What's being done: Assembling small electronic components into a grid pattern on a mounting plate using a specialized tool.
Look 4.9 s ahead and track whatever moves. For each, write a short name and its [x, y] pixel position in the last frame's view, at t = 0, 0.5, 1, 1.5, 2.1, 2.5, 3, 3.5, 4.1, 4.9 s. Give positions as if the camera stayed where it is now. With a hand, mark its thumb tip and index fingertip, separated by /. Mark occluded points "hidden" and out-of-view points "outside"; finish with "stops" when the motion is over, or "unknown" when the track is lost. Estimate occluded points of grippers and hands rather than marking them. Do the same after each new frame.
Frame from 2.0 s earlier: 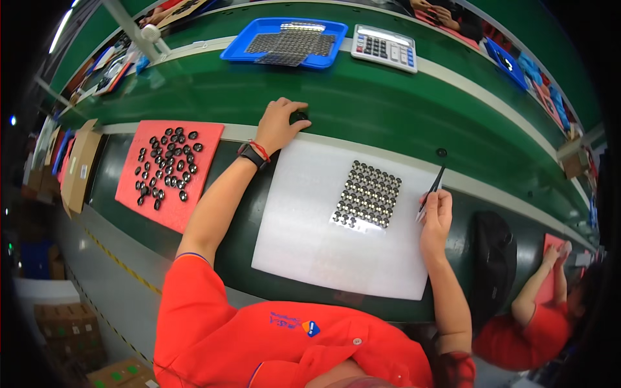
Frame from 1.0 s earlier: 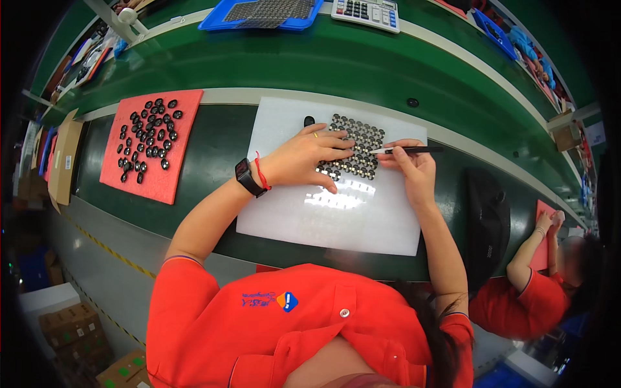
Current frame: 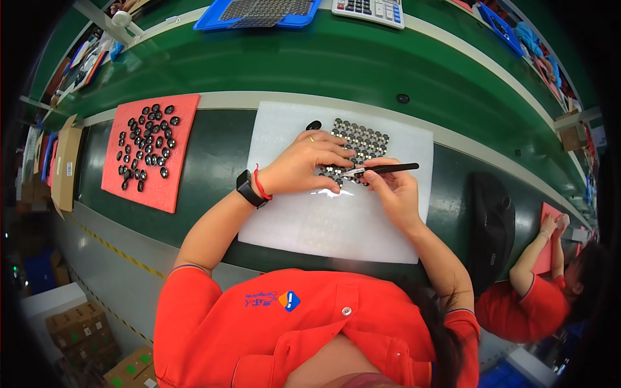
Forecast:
black tweezers with white tips: [382, 169] [379, 166] [397, 165] [392, 177] [392, 169] [392, 169] [391, 169] [394, 166] [390, 166] [399, 160]
left hand: [336, 191]/[352, 165] [337, 190]/[353, 163] [348, 188]/[358, 171] [348, 186]/[354, 174] [349, 188]/[354, 174] [349, 189]/[352, 173] [347, 188]/[352, 174] [346, 188]/[351, 173] [345, 190]/[351, 173] [307, 101]/[317, 96]
right hand: [369, 174]/[368, 162] [366, 172]/[364, 162] [387, 166]/[384, 156] [380, 181]/[378, 169] [384, 170]/[379, 163] [385, 170]/[380, 161] [383, 170]/[378, 163] [390, 166]/[383, 159] [386, 165]/[379, 159] [399, 157]/[390, 153]

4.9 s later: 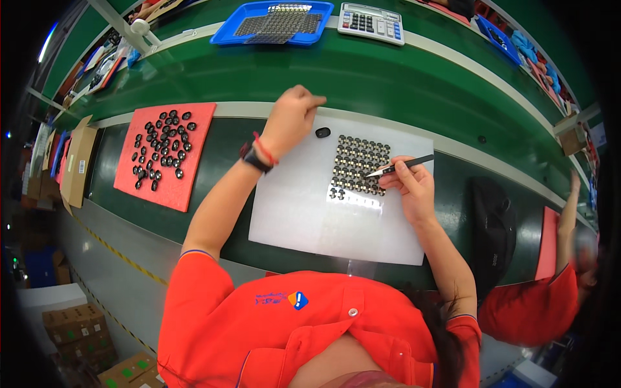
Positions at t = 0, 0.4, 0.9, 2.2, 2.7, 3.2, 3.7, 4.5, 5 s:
black tweezers with white tips: [400, 166] [386, 159] [364, 160] [360, 166] [362, 166] [362, 166] [361, 166] [355, 162] [350, 153]
black oval plastic housing: [384, 101] [384, 101] [318, 179] stops
left hand: [314, 113]/[323, 109] [317, 189]/[331, 165] [318, 192]/[324, 169] [319, 194]/[324, 175] [319, 195]/[322, 176] unknown
right hand: [400, 163]/[391, 160] [384, 154]/[376, 152] [356, 160]/[352, 158] [352, 167]/[348, 162] [354, 166]/[350, 162] [353, 167]/[349, 163] [352, 167]/[348, 161] [343, 170]/[341, 164] [341, 165]/[338, 158]

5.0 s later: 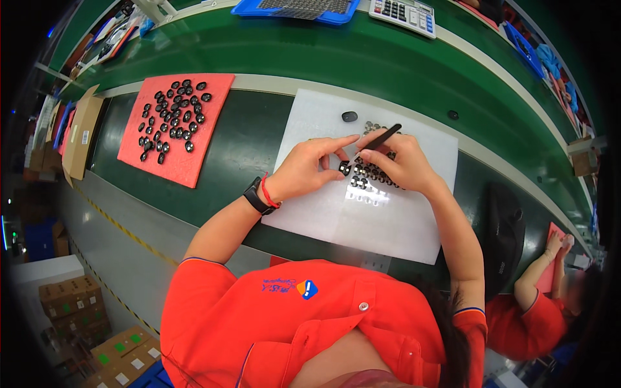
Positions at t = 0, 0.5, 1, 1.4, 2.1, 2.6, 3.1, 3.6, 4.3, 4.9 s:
black tweezers with white tips: [377, 142] [381, 143] [393, 139] [389, 140] [404, 149] [411, 152] [402, 161] [401, 161] [409, 174] [405, 171]
clear sheet of small metal components: [372, 167] [372, 167] [372, 167] [372, 167] [372, 167] [372, 167] [372, 167] [384, 159] stops
black oval plastic housing: [344, 168] [346, 167] [247, 116] [167, 148] hidden hidden hidden hidden hidden hidden
left hand: [337, 175]/[359, 136] [340, 175]/[360, 137] [251, 118]/[250, 108] [179, 143]/[174, 141] [347, 166]/[356, 145] [405, 106]/[407, 96] [356, 194]/[378, 166] [358, 192]/[375, 166] [362, 184]/[369, 173] [362, 184]/[370, 173]
right hand: [367, 153]/[364, 145] [372, 151]/[367, 145] [390, 138]/[383, 134] [382, 142]/[375, 138] [391, 152]/[392, 143] [395, 156]/[397, 147] [384, 169]/[386, 159] [385, 168]/[387, 158] [391, 178]/[395, 167] [389, 176]/[392, 164]

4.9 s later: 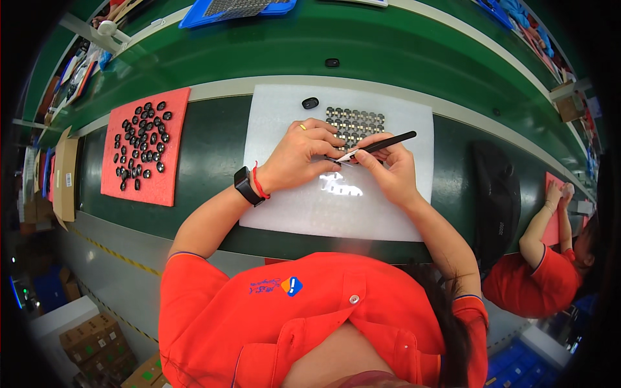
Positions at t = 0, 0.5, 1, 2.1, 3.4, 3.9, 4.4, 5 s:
black tweezers with white tips: [376, 146] [383, 142] [380, 140] [376, 128] [351, 131] [351, 131] [352, 132] [342, 123]
black oval plastic housing: [332, 63] [332, 63] [332, 63] [332, 63] [311, 155] stops
left hand: [335, 169]/[340, 156] [337, 171]/[340, 159] [332, 171]/[341, 156] [307, 171]/[322, 148] [308, 166]/[315, 147] unknown
right hand: [361, 155]/[361, 143] [368, 150]/[369, 137] [370, 144]/[369, 136] [364, 130]/[364, 123] [336, 139]/[338, 130] [336, 140]/[337, 131] [334, 143]/[335, 134] [334, 138]/[333, 130]

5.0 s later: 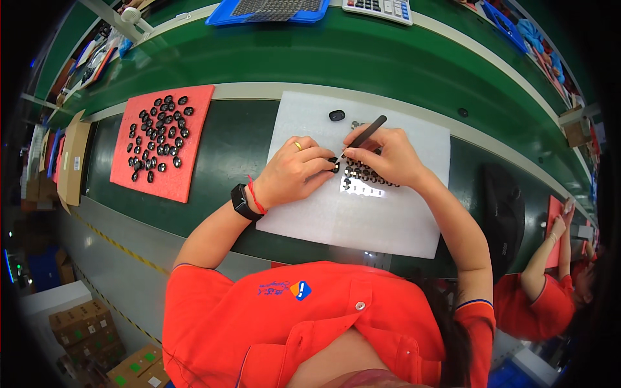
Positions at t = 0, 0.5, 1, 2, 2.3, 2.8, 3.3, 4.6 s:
black tweezers with white tips: [363, 137] [388, 139] [386, 139] [384, 163] [388, 163] [389, 168] [389, 166] [394, 158]
clear sheet of small metal components: [365, 165] [365, 165] [365, 165] [375, 154] [376, 152] [376, 152] [376, 152] [370, 162]
black oval plastic housing: [334, 165] [281, 119] hidden hidden hidden hidden hidden hidden
left hand: [326, 174]/[331, 166] [274, 128]/[274, 124] [148, 139]/[148, 136] [343, 196]/[362, 161] [346, 189]/[357, 173] [347, 184]/[355, 174] [347, 185]/[355, 174] [389, 101]/[388, 88]
right hand: [354, 151]/[353, 142] [377, 143]/[374, 135] [373, 145]/[371, 137] [370, 171]/[369, 160] [376, 169]/[374, 158] [376, 174]/[375, 164] [375, 172]/[375, 162] [385, 161]/[382, 155]

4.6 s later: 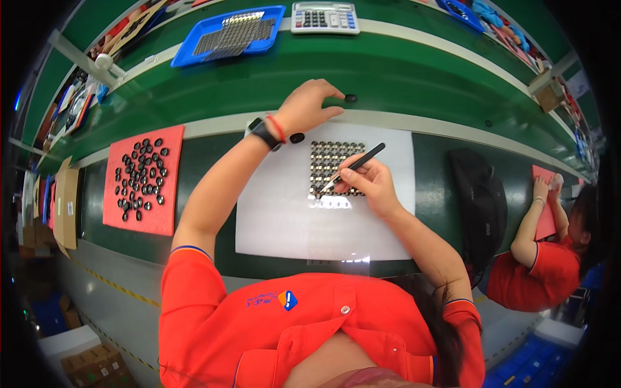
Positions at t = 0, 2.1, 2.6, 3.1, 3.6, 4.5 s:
black tweezers with white tips: [353, 167] [333, 154] [332, 154] [333, 155] [334, 157] [335, 146]
black oval plastic housing: [350, 98] [301, 180] [301, 180] [300, 179] [301, 181] [310, 177]
left hand: [342, 113]/[340, 101] [299, 192]/[302, 173] [300, 192]/[302, 173] [300, 192]/[302, 173] [299, 192]/[302, 174] [310, 187]/[305, 183]
right hand: [345, 171]/[342, 166] [320, 160]/[320, 155] [321, 160]/[320, 156] [321, 162]/[320, 156] [321, 166]/[321, 158] [325, 156]/[323, 150]

